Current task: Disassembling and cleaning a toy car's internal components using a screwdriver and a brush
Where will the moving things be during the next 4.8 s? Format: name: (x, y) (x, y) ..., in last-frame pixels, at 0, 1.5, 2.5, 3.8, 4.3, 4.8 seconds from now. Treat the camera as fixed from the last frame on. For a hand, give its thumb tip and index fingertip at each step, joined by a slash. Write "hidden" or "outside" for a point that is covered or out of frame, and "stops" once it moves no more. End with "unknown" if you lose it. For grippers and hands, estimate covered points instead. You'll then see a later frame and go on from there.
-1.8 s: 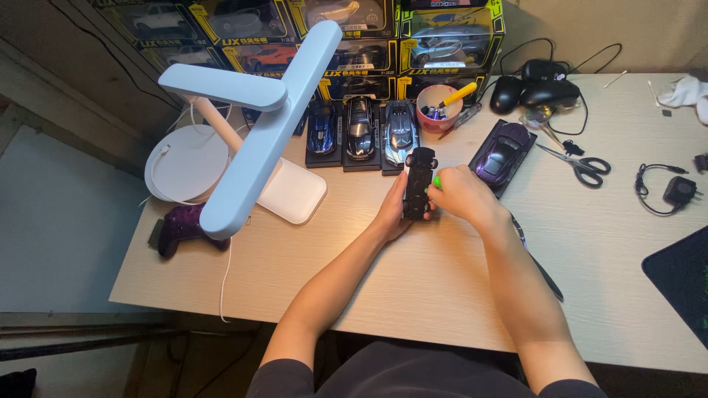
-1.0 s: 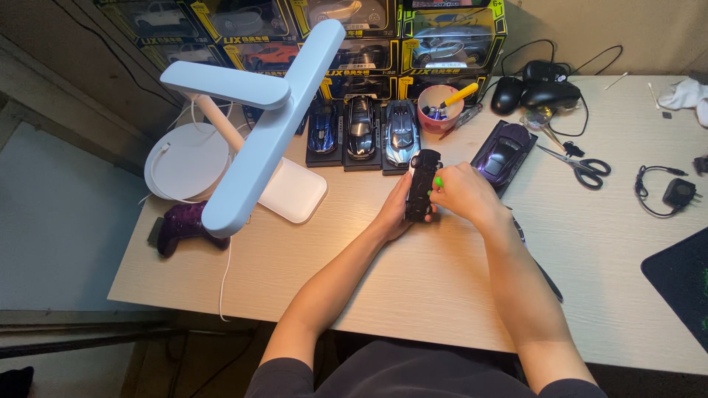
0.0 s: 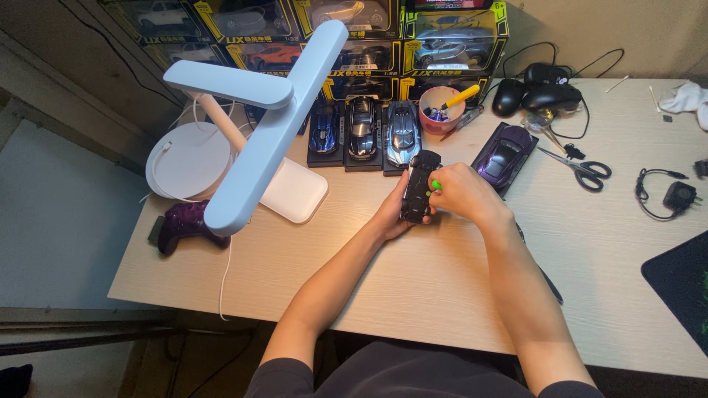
green screwdriver: (436, 185) (436, 184) (439, 179) (439, 182) (438, 185) (468, 178)
black toy car chassis: (419, 186) (418, 185) (418, 184) (421, 185) (422, 187) (401, 175)
left hand: (407, 168)/(436, 187) (407, 167)/(434, 184) (405, 167)/(435, 182) (411, 170)/(428, 176) (416, 173)/(426, 174) (381, 163)/(413, 173)
right hand: (430, 193)/(441, 194) (432, 191)/(443, 193) (430, 190)/(437, 194) (433, 191)/(443, 198) (436, 191)/(446, 197) (461, 183)/(462, 188)

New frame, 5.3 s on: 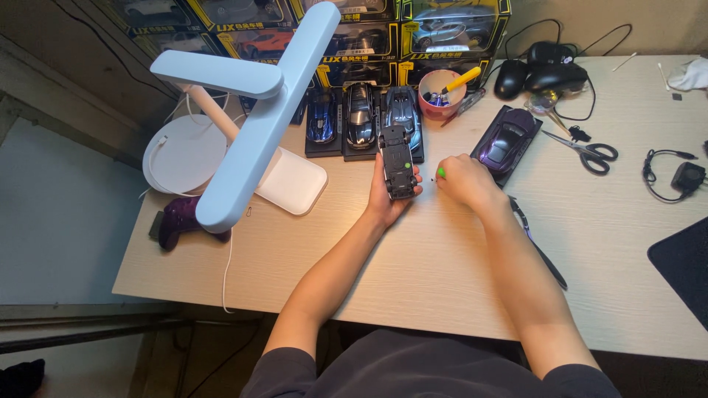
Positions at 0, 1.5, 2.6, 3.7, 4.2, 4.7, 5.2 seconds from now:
green screwdriver: (441, 172) (457, 145) (462, 147) (460, 144) (475, 135) (461, 142) (466, 154)
black toy car chassis: (397, 163) (417, 172) (420, 176) (418, 173) (410, 170) (413, 170) (422, 176)
left hand: (376, 152)/(411, 162) (403, 160)/(424, 165) (409, 165)/(418, 155) (408, 164)/(416, 154) (398, 158)/(417, 162) (399, 159)/(414, 163) (413, 172)/(414, 153)
right hand: (442, 179)/(443, 179) (463, 133)/(464, 139) (466, 151)/(466, 145) (472, 143)/(471, 141) (489, 131)/(487, 131) (474, 137)/(473, 139) (479, 145)/(488, 169)

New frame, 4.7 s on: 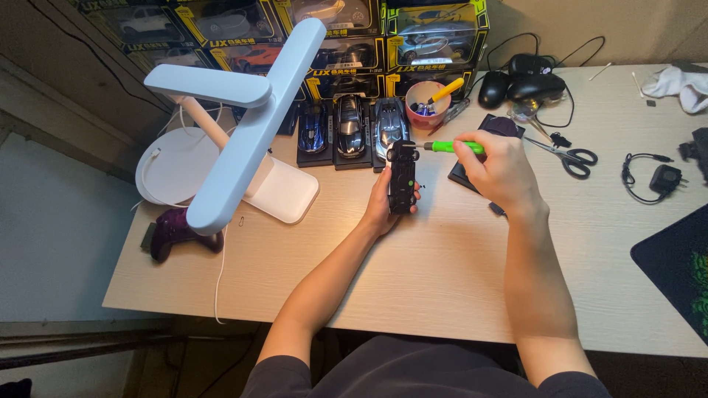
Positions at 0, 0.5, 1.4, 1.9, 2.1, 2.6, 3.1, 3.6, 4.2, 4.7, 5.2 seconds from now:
green screwdriver: (446, 147) (452, 159) (440, 152) (449, 154) (454, 166) (415, 191) (406, 196) (405, 195) (416, 194) (414, 190) (420, 191)
black toy car chassis: (403, 177) (410, 184) (401, 182) (397, 179) (386, 175) (372, 171) stops
white toy car body shell: (389, 165) (397, 175) (392, 168) (388, 166) (380, 167) (363, 169) (361, 164) (358, 161) (364, 162) stops
left hand: (389, 166)/(403, 170) (403, 178)/(403, 160) (394, 169)/(402, 159) (392, 167)/(401, 163) (375, 161)/(398, 166) (359, 159)/(392, 163) (360, 161)/(377, 159) (357, 162)/(370, 161) (360, 160)/(374, 159) stops
right hand: (458, 142)/(458, 144) (464, 150)/(474, 173) (447, 155)/(440, 148) (458, 157)/(456, 148) (464, 169)/(464, 162) (418, 191)/(423, 186) (407, 193)/(426, 201) (411, 193)/(428, 199) (417, 196)/(423, 176) (423, 192)/(418, 186) (428, 193)/(433, 195)

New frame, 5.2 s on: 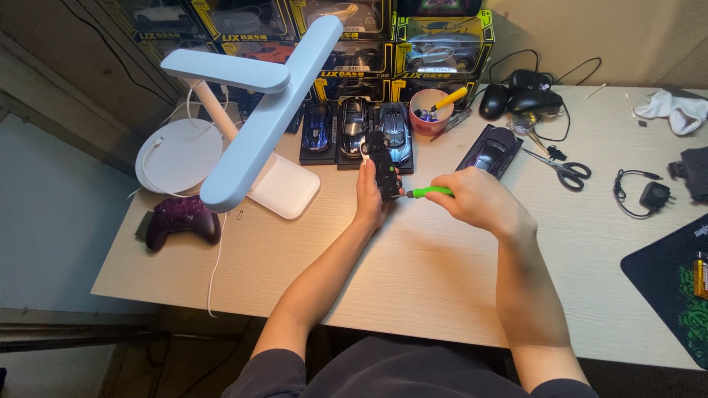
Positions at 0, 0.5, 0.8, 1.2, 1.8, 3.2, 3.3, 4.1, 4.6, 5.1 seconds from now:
green screwdriver: (423, 192) (501, 158) (502, 158) (500, 164) (510, 163) (452, 186) (452, 185) (474, 182) stops
black toy car chassis: (383, 166) (397, 166) (394, 193) (388, 193) stops
white toy car body shell: (367, 160) (392, 161) (393, 184) (386, 183) (390, 176) (327, 209) (327, 208) (318, 218) stops
left hand: (369, 160)/(379, 159) (391, 177)/(384, 150) (392, 200)/(389, 174) (385, 199)/(382, 172) (388, 193)/(383, 164) (328, 227)/(303, 207) (330, 224)/(303, 204) (370, 205)/(365, 183) (375, 209)/(366, 184) (377, 210)/(365, 180)
right hand: (430, 194)/(435, 197) (486, 173)/(485, 160) (495, 171)/(498, 157) (493, 175)/(493, 161) (500, 172)/(501, 161) (441, 201)/(451, 199) (439, 199)/(451, 197) (445, 195)/(458, 192) (436, 199)/(446, 191) (437, 202)/(446, 194)

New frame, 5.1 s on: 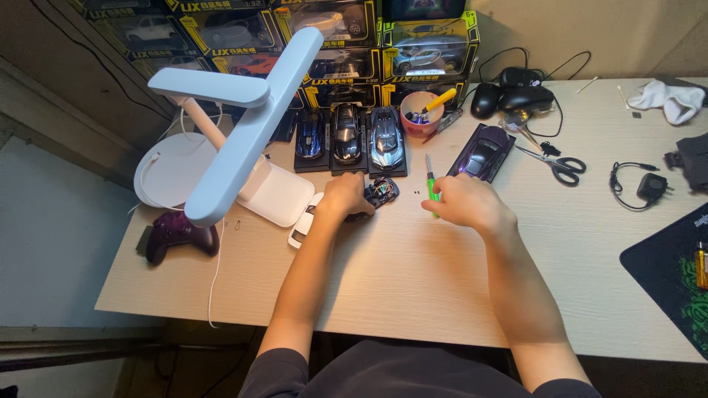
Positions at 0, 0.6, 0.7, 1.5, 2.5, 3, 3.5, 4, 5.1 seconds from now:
black toy car chassis: (374, 196) (371, 207) (372, 208) (387, 213) (404, 197) (406, 197) (399, 198) (406, 188) (401, 186)
left hand: (371, 213)/(359, 184) (371, 226)/(357, 207) (372, 231)/(359, 206) (383, 233)/(375, 204) (401, 218)/(400, 191) (398, 220)/(401, 189) (396, 220)/(398, 193) (399, 211)/(407, 171) (395, 210)/(405, 171)
right hand: (429, 203)/(439, 194) (414, 198)/(416, 185) (397, 218)/(397, 179) (400, 231)/(389, 189) (404, 216)/(405, 175) (405, 215)/(406, 174) (403, 216)/(403, 174) (406, 205)/(412, 165) (410, 199)/(415, 160)

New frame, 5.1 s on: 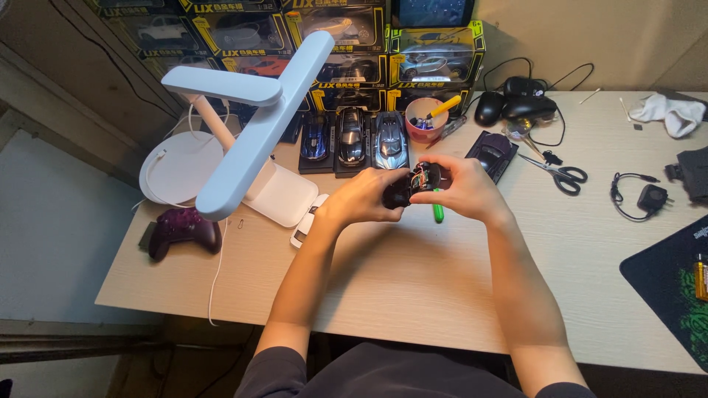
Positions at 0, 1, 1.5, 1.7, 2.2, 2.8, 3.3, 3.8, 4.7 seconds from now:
black toy car chassis: (412, 186) (411, 176) (405, 171) (405, 170) (407, 167) (407, 179) stops
left hand: (400, 212)/(411, 175) (405, 204)/(409, 161) (406, 198)/(405, 157) (406, 196)/(404, 157) (404, 195)/(404, 154) (408, 206)/(398, 170) (408, 209)/(398, 173) (409, 212)/(396, 177) (408, 206)/(395, 174)
right hand: (416, 202)/(421, 164) (411, 197)/(414, 148) (408, 191)/(407, 151) (407, 187)/(405, 149) (409, 185)/(409, 151) (411, 200)/(412, 172) (411, 203)/(411, 175) (409, 207)/(408, 178) (408, 201)/(412, 172)

